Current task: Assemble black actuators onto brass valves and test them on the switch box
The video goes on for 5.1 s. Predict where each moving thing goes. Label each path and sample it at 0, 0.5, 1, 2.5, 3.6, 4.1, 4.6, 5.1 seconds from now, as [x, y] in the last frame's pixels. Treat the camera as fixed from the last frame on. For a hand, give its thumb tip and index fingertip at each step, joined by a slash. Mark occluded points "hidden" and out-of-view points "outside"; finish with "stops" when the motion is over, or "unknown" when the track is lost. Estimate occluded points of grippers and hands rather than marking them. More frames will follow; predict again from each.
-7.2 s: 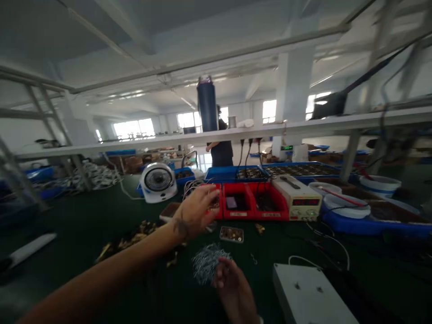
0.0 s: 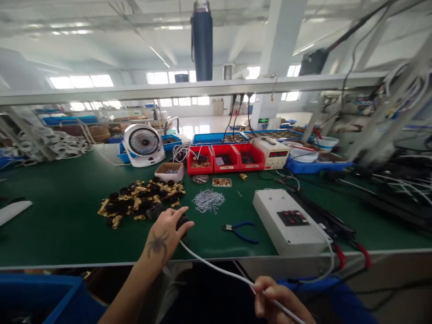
black actuator with white cable: [178, 220] [191, 224] [203, 227] [203, 227] [203, 227] [203, 227] [203, 227] [201, 233]
white test lead with black connector: [331, 257] [331, 257] [329, 285] [323, 275] [314, 275] [273, 286] stops
blue-handled cutting pliers: [239, 230] [239, 230] [239, 230] [239, 230] [239, 230] [239, 230] [260, 232] [256, 231]
left hand: [188, 221]/[185, 210] [223, 226]/[217, 214] [284, 291]/[291, 280] [273, 284]/[278, 276] [272, 285]/[278, 279] [251, 262]/[254, 253] [253, 242]/[256, 239] [205, 228]/[201, 223]

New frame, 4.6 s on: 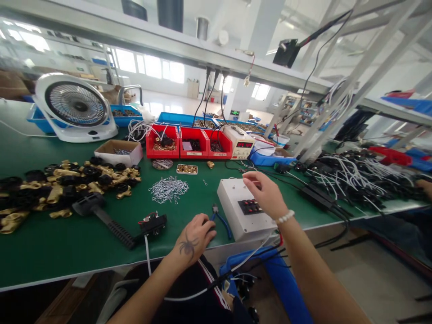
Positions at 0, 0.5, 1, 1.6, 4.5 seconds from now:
black actuator with white cable: [153, 225] [155, 227] [191, 242] [192, 258] [163, 218]
left hand: [213, 230]/[216, 227] [161, 220]/[157, 214] [206, 266]/[189, 218] [209, 291]/[189, 225] [100, 199]/[90, 188]
right hand: [244, 183]/[242, 181] [234, 184]/[232, 185] stops

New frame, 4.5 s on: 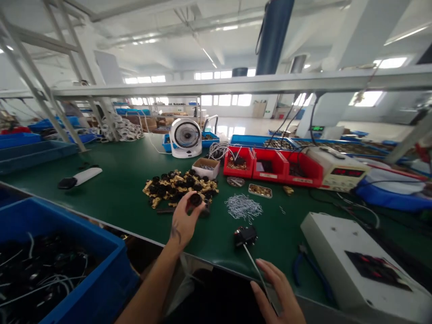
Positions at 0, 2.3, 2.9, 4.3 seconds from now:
black actuator with white cable: [246, 237] [246, 237] [248, 236] [268, 257]
brass valve with black collar: [195, 202] [303, 318] [292, 301] [281, 310]

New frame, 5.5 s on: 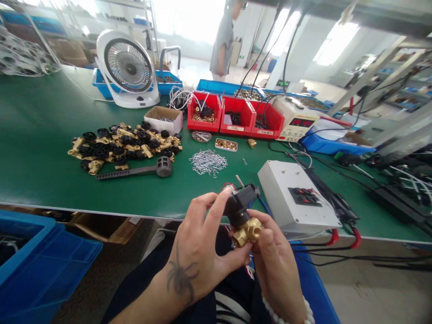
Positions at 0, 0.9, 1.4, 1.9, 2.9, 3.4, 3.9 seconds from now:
black actuator with white cable: [240, 202] [206, 188] [205, 190] [201, 191] [207, 204] [206, 197] [206, 195]
blue-handled cutting pliers: [260, 200] [260, 200] [260, 200] [260, 200] [244, 206] [240, 207] [303, 169]
brass valve with black collar: [246, 229] [216, 203] [216, 206] [220, 212] [224, 228] [219, 213] [217, 211]
small metal retaining clip: hidden hidden hidden [224, 196] [220, 212] [216, 205] [216, 203]
left hand: [241, 237]/[229, 189] [216, 207]/[205, 185] [215, 210]/[205, 185] [220, 218]/[205, 185] [225, 232]/[217, 194] [219, 217]/[211, 187] [217, 217]/[211, 187]
right hand: [264, 225]/[245, 212] [224, 167]/[225, 168] [214, 174]/[216, 172] [229, 186]/[227, 185] [230, 203]/[227, 200] [235, 216]/[243, 198] [273, 193]/[272, 184]

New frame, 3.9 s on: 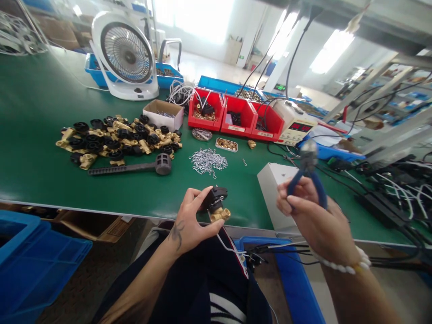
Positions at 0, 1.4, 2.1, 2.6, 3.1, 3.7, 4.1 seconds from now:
blue-handled cutting pliers: [308, 175] [240, 209] [290, 197] [244, 208] [297, 192] [244, 210] [246, 209]
right hand: [279, 197]/[277, 188] [255, 205]/[252, 197] [270, 196]/[271, 191] [257, 208]/[250, 203] [269, 194]/[268, 189] [258, 208]/[251, 206] [257, 209]/[250, 205]

